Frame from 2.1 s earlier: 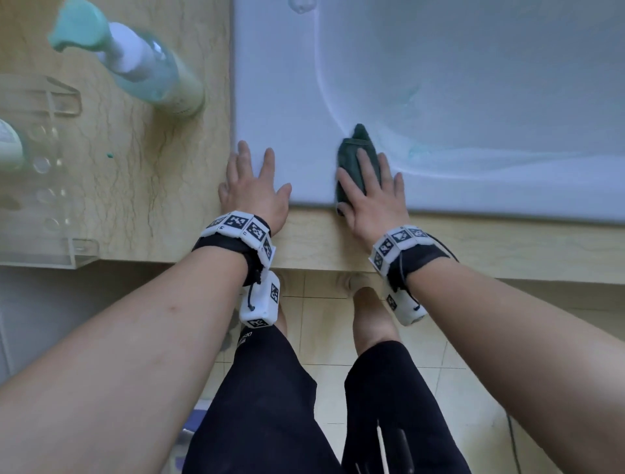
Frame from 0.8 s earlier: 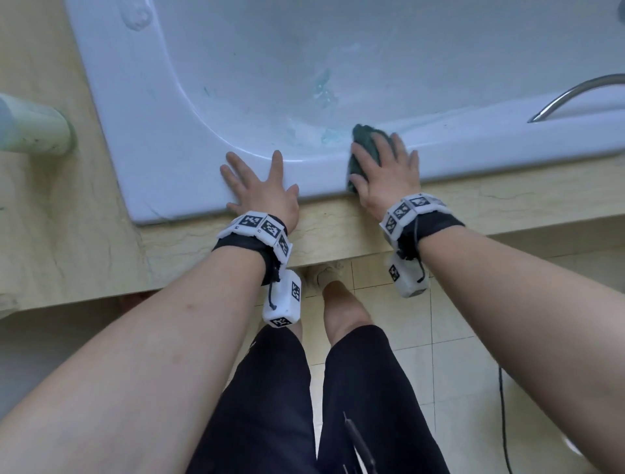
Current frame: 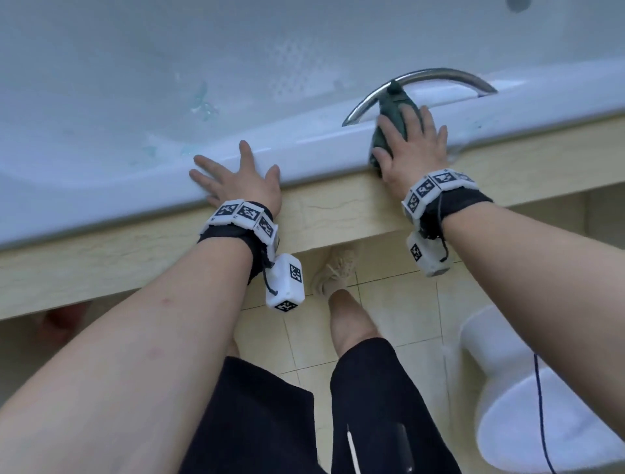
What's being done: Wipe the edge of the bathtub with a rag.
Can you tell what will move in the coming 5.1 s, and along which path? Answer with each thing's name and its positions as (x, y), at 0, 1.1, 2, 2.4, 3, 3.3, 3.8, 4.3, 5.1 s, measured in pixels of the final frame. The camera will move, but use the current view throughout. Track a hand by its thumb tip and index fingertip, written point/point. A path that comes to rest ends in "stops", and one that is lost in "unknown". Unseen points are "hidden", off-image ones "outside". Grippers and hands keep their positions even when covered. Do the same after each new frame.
dark green rag: (394, 125) (425, 122) (410, 119) (399, 119) (537, 99) (545, 94) (610, 76) (540, 91) (553, 84)
left hand: (273, 167)/(243, 143) (346, 147)/(323, 126) (337, 154)/(326, 126) (340, 149)/(325, 124) (446, 131)/(420, 103) (473, 124)/(448, 98) (488, 123)/(463, 95) (482, 124)/(463, 96) (472, 128)/(456, 98)
right hand: (378, 147)/(382, 118) (409, 147)/(411, 114) (393, 134)/(398, 111) (374, 141)/(382, 113) (516, 129)/(519, 96) (527, 121)/(526, 87) (598, 89)/(595, 65) (531, 104)/(526, 80) (545, 92)/(539, 80)

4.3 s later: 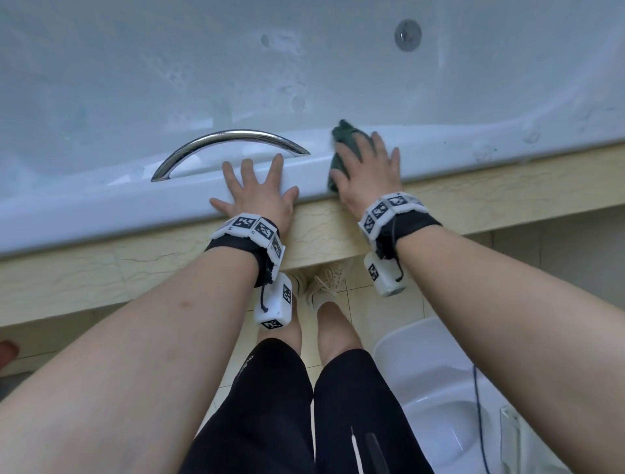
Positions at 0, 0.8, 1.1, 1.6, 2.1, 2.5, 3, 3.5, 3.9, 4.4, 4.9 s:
dark green rag: (348, 154) (362, 148) (319, 161) (330, 159) (352, 138) (378, 139) (359, 146) (397, 135) (406, 133) (351, 138) (303, 144)
left hand: (291, 185)/(277, 155) (281, 188)/(270, 157) (279, 191)/(266, 157) (282, 185)/(266, 157) (301, 174)/(286, 141) (308, 169)/(290, 137) (310, 167)/(289, 138) (328, 156)/(304, 139) (329, 155)/(304, 139) (302, 167)/(263, 134) (291, 167)/(250, 132)
right hand: (336, 168)/(339, 142) (351, 156)/(356, 142) (305, 172)/(306, 141) (314, 174)/(319, 141) (339, 140)/(344, 133) (364, 143)/(372, 133) (344, 159)/(349, 134) (380, 137)/(391, 125) (397, 133)/(403, 128) (344, 137)/(345, 147) (296, 151)/(291, 141)

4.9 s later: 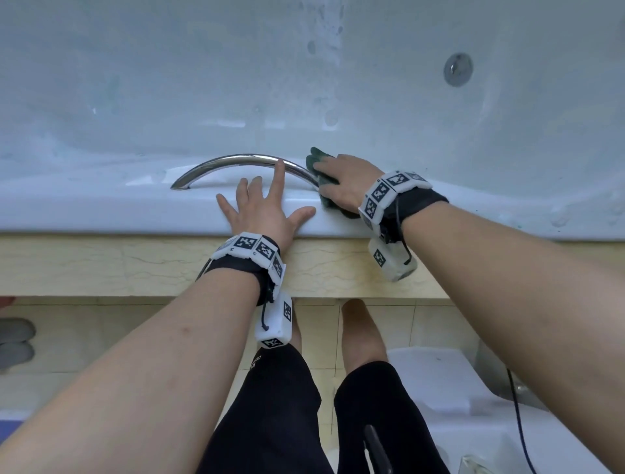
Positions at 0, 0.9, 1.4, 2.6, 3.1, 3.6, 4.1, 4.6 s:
dark green rag: (328, 179) (315, 169) (316, 169) (354, 185) (387, 194) (410, 197) (361, 197) (347, 195)
right hand: (319, 186)/(317, 172) (293, 197)/(302, 161) (294, 193)/(303, 162) (348, 189)/(343, 188) (372, 208)/(379, 178) (396, 211)/(401, 190) (346, 212)/(349, 193) (328, 209)/(333, 190)

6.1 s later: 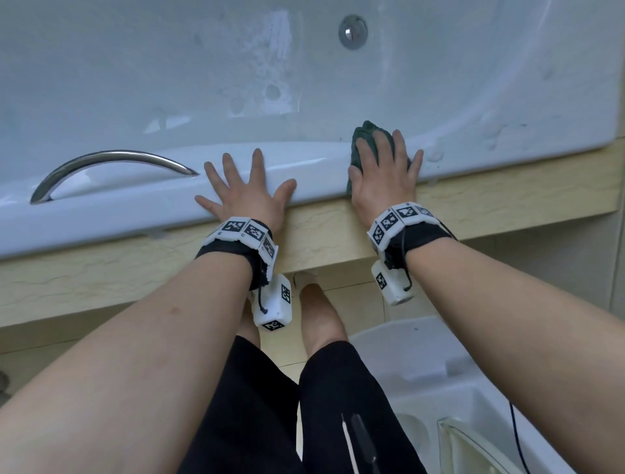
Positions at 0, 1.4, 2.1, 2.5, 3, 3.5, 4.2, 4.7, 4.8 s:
dark green rag: (371, 156) (344, 161) (325, 164) (360, 158) (425, 147) (423, 147) (426, 147) (407, 154) (428, 147)
left hand: (290, 178)/(256, 150) (306, 187)/(284, 151) (286, 187)/(266, 151) (302, 176)/(276, 147) (360, 161)/(337, 140) stops
right hand: (354, 166)/(362, 139) (326, 179)/(330, 147) (309, 187)/(315, 151) (346, 178)/(346, 145) (409, 169)/(414, 133) (405, 170)/(408, 137) (414, 168)/(414, 135) (394, 172)/(391, 143) (416, 165)/(416, 135)

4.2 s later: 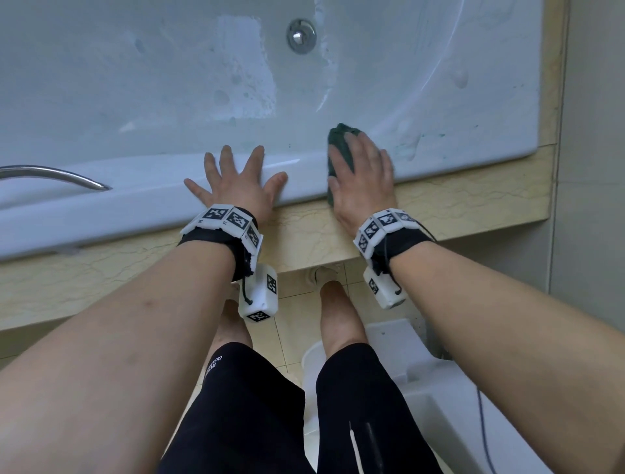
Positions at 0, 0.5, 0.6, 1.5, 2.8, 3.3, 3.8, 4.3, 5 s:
dark green rag: (346, 158) (327, 166) (347, 159) (438, 127) (387, 154) (377, 160) (392, 147) (426, 144) (502, 136)
left hand: (281, 171)/(260, 148) (280, 171)/(259, 148) (280, 171)/(260, 149) (344, 163)/(325, 140) (341, 171)/(330, 142) (325, 173)/(314, 144) (322, 174)/(310, 146) (352, 164)/(338, 134) (409, 140)/(386, 107)
right hand: (334, 179)/(334, 146) (313, 184)/(311, 154) (335, 177)/(336, 145) (414, 151)/(422, 114) (368, 178)/(372, 140) (357, 186)/(362, 149) (360, 173)/(376, 137) (408, 172)/(414, 136) (473, 156)/(491, 123)

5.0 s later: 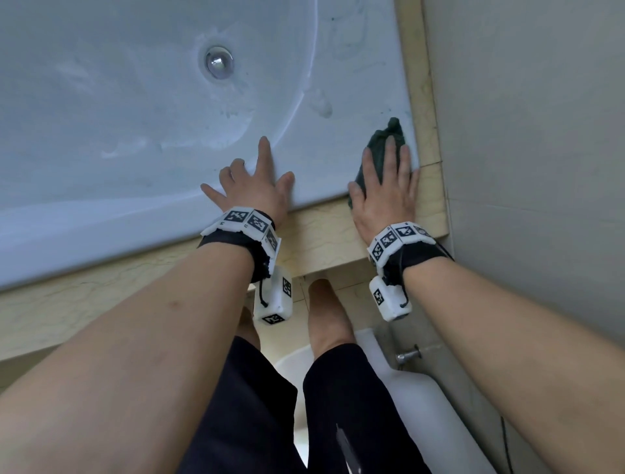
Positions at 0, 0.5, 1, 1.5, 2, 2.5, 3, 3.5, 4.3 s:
dark green rag: (380, 160) (388, 158) (399, 157) (396, 146) (394, 142) (393, 147) (379, 153) (356, 117) (387, 98)
right hand: (355, 182)/(370, 148) (363, 177)/(378, 145) (381, 168)/(401, 139) (373, 158)/(399, 129) (371, 159)/(393, 126) (371, 162)/(394, 132) (354, 174)/(375, 142) (334, 143)/(346, 103) (351, 111)/(385, 79)

